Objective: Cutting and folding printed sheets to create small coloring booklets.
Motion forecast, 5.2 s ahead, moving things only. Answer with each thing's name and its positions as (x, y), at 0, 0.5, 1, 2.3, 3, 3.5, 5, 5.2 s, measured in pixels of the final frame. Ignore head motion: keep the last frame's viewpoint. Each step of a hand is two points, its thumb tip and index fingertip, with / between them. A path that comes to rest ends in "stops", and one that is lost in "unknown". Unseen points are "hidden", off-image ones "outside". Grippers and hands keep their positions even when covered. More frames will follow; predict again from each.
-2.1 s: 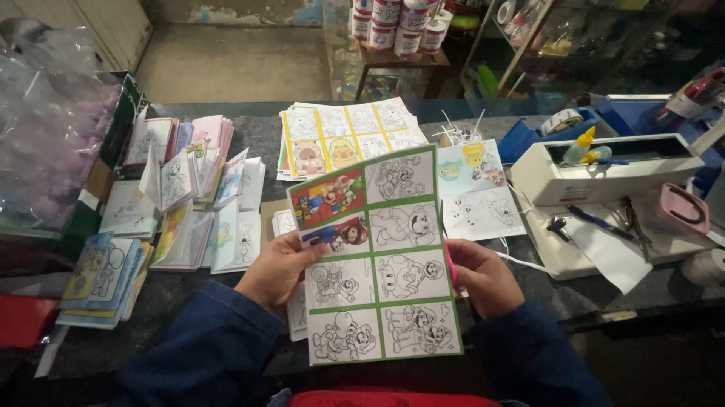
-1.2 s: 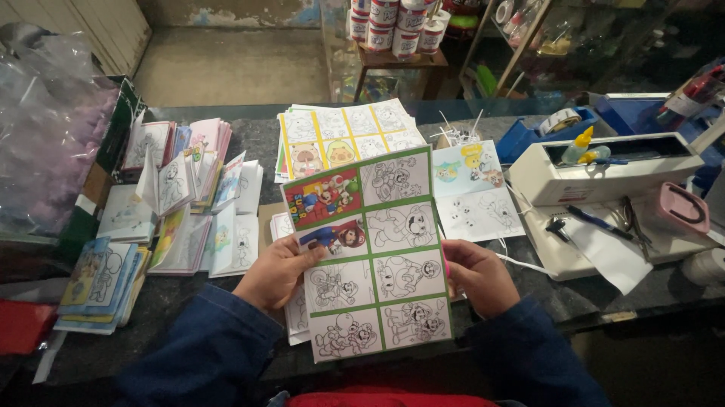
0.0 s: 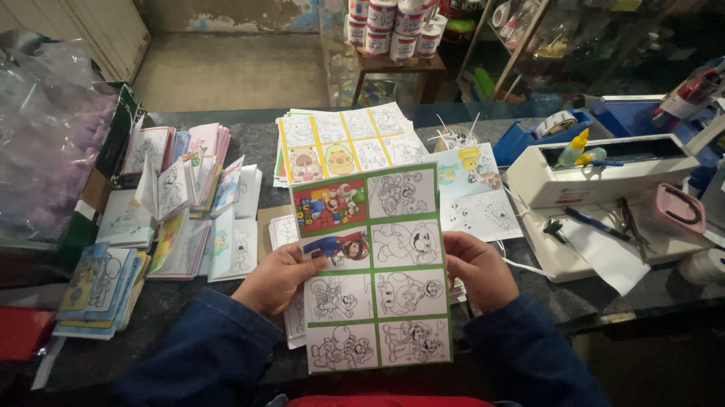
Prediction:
green-bordered Mario coloring sheet: (373, 270) (373, 272) (375, 277) (374, 272) (369, 279) (362, 263) (355, 213) (359, 214)
pink-handled scissors: hidden hidden hidden (470, 213) (388, 212) (402, 182) (476, 291) (480, 286)
left hand: (324, 263)/(333, 256) (325, 264)/(335, 256) (328, 268)/(339, 258) (326, 263)/(327, 265) (322, 263)/(332, 255) (278, 237)/(318, 242) (292, 245)/(303, 228) (296, 244)/(305, 231)
right hand: (439, 257)/(432, 241) (441, 249)/(433, 235) (443, 243)/(435, 226) (468, 229)/(462, 214) (408, 242)/(389, 209) (411, 200)/(400, 183) (486, 311)/(471, 288) (487, 304)/(470, 281)

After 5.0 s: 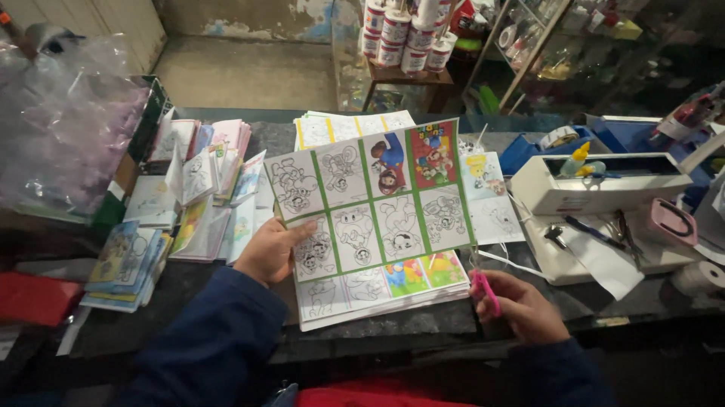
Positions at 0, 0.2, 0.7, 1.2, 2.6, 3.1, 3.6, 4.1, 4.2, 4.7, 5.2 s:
right hand: (488, 300)/(474, 279) (489, 292)/(474, 272) (491, 291)/(477, 272) (491, 288)/(476, 270) stops

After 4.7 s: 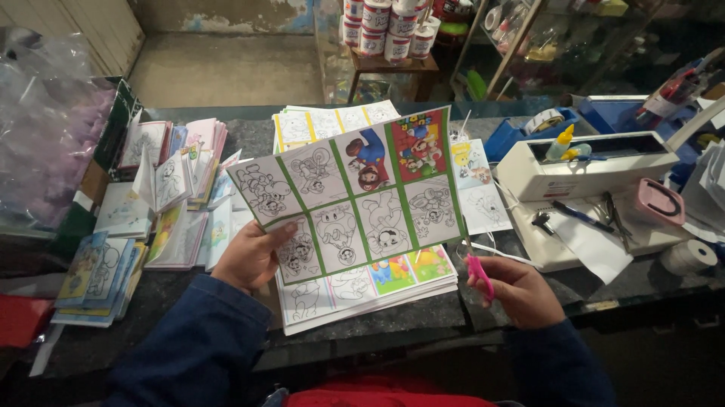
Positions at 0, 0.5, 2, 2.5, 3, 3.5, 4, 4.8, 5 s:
green-bordered Mario coloring sheet: (352, 198) (352, 197) (356, 204) (360, 212) (361, 212) (361, 217) (362, 219) (364, 223) (366, 228)
left hand: (292, 228)/(299, 217) (292, 226)/(299, 219) (296, 233)/(303, 223) (298, 236)/(307, 232) (298, 237)/(309, 233) (298, 239)/(307, 234) (300, 241)/(309, 233) stops
right hand: (484, 280)/(469, 262) (483, 277)/(471, 261) (474, 271)/(464, 257) (472, 270)/(462, 251) (468, 267)/(461, 252) (467, 261)/(458, 243) (466, 259)/(458, 244) (465, 254)/(459, 238) (464, 253)/(457, 235)

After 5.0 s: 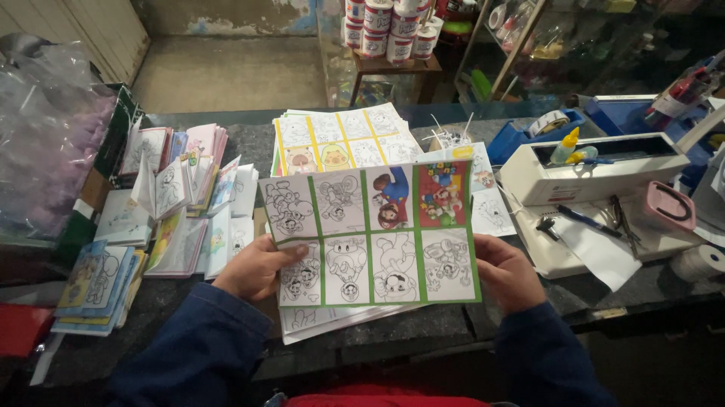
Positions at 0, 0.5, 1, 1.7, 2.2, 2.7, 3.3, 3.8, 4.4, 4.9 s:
green-bordered Mario coloring sheet: (368, 233) (370, 235) (371, 241) (373, 242) (375, 248) (374, 246) (373, 245) (374, 264) (354, 222) (347, 199)
pink-handled scissors: hidden hidden hidden hidden hidden (484, 229) (513, 216) (379, 194) (410, 168) (417, 184)
left hand: (304, 250)/(314, 241) (304, 251)/(315, 242) (305, 256)/(315, 247) (307, 257)/(318, 246) (308, 258)/(319, 246) (307, 257)/(320, 247) (307, 256)/(320, 248) (308, 265)/(318, 262) (205, 245)/(284, 228) (303, 245)/(315, 234)
right hand: (468, 259)/(461, 240) (471, 255)/(463, 237) (471, 252)/(464, 234) (472, 245)/(466, 231) (474, 243)/(467, 226) (480, 240)/(473, 225) (508, 238)/(514, 208) (397, 212)/(386, 170) (420, 188)/(417, 158) (410, 202)/(419, 179)

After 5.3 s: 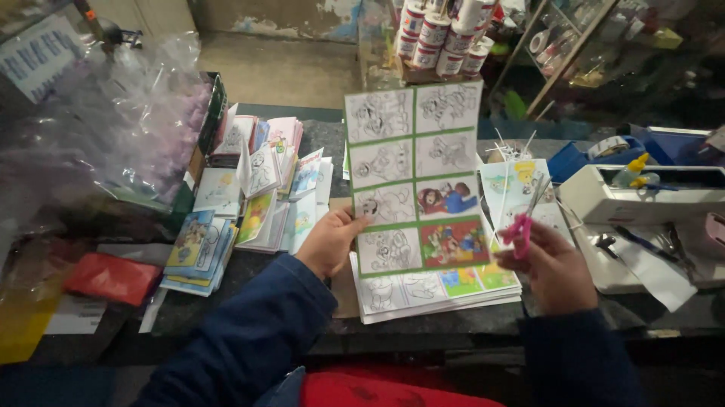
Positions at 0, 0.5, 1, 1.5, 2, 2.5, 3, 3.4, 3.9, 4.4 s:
green-bordered Mario coloring sheet: (415, 180) (413, 167) (416, 167) (408, 165) stops
pink-handled scissors: (523, 225) (502, 292) (493, 281) (491, 277) stops
left hand: (370, 218)/(380, 215) (369, 207)/(379, 201) stops
right hand: (522, 240)/(515, 222) (510, 303)/(497, 285) (498, 293)/(486, 275) (500, 293)/(485, 271) (497, 290)/(482, 269) stops

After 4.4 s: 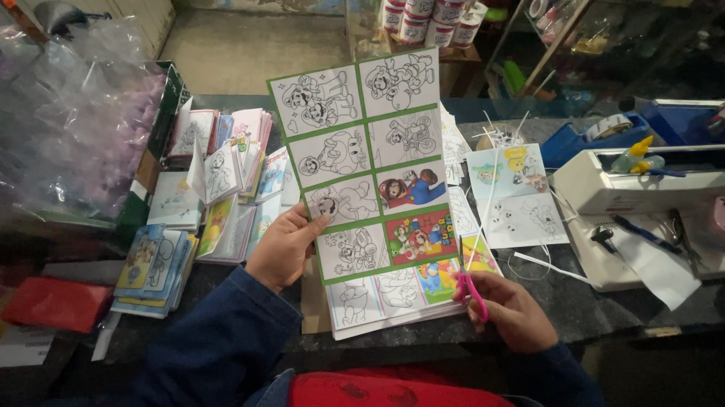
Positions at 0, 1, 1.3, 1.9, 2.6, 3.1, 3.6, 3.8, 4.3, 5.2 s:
green-bordered Mario coloring sheet: (373, 171) (373, 171) (373, 171) (372, 170) (370, 169) (376, 176) (375, 176) (376, 176) (380, 184) (384, 190)
left hand: (326, 219)/(336, 208) (325, 220)/(336, 207) (325, 219)/(335, 208) (324, 218)/(335, 208) (324, 218)/(334, 205) (326, 222)/(335, 214) (326, 223)/(337, 214) (325, 222)/(335, 211) (327, 229)/(337, 222) (332, 233)/(342, 223)
right hand: (472, 301)/(459, 279) (473, 300)/(459, 280) (472, 300)/(457, 280) (472, 298)/(459, 279) (468, 296)/(458, 283) (469, 293)/(457, 276) (468, 287)/(458, 272) (465, 286)/(456, 272) (462, 282)/(455, 261) (462, 276)/(453, 256)

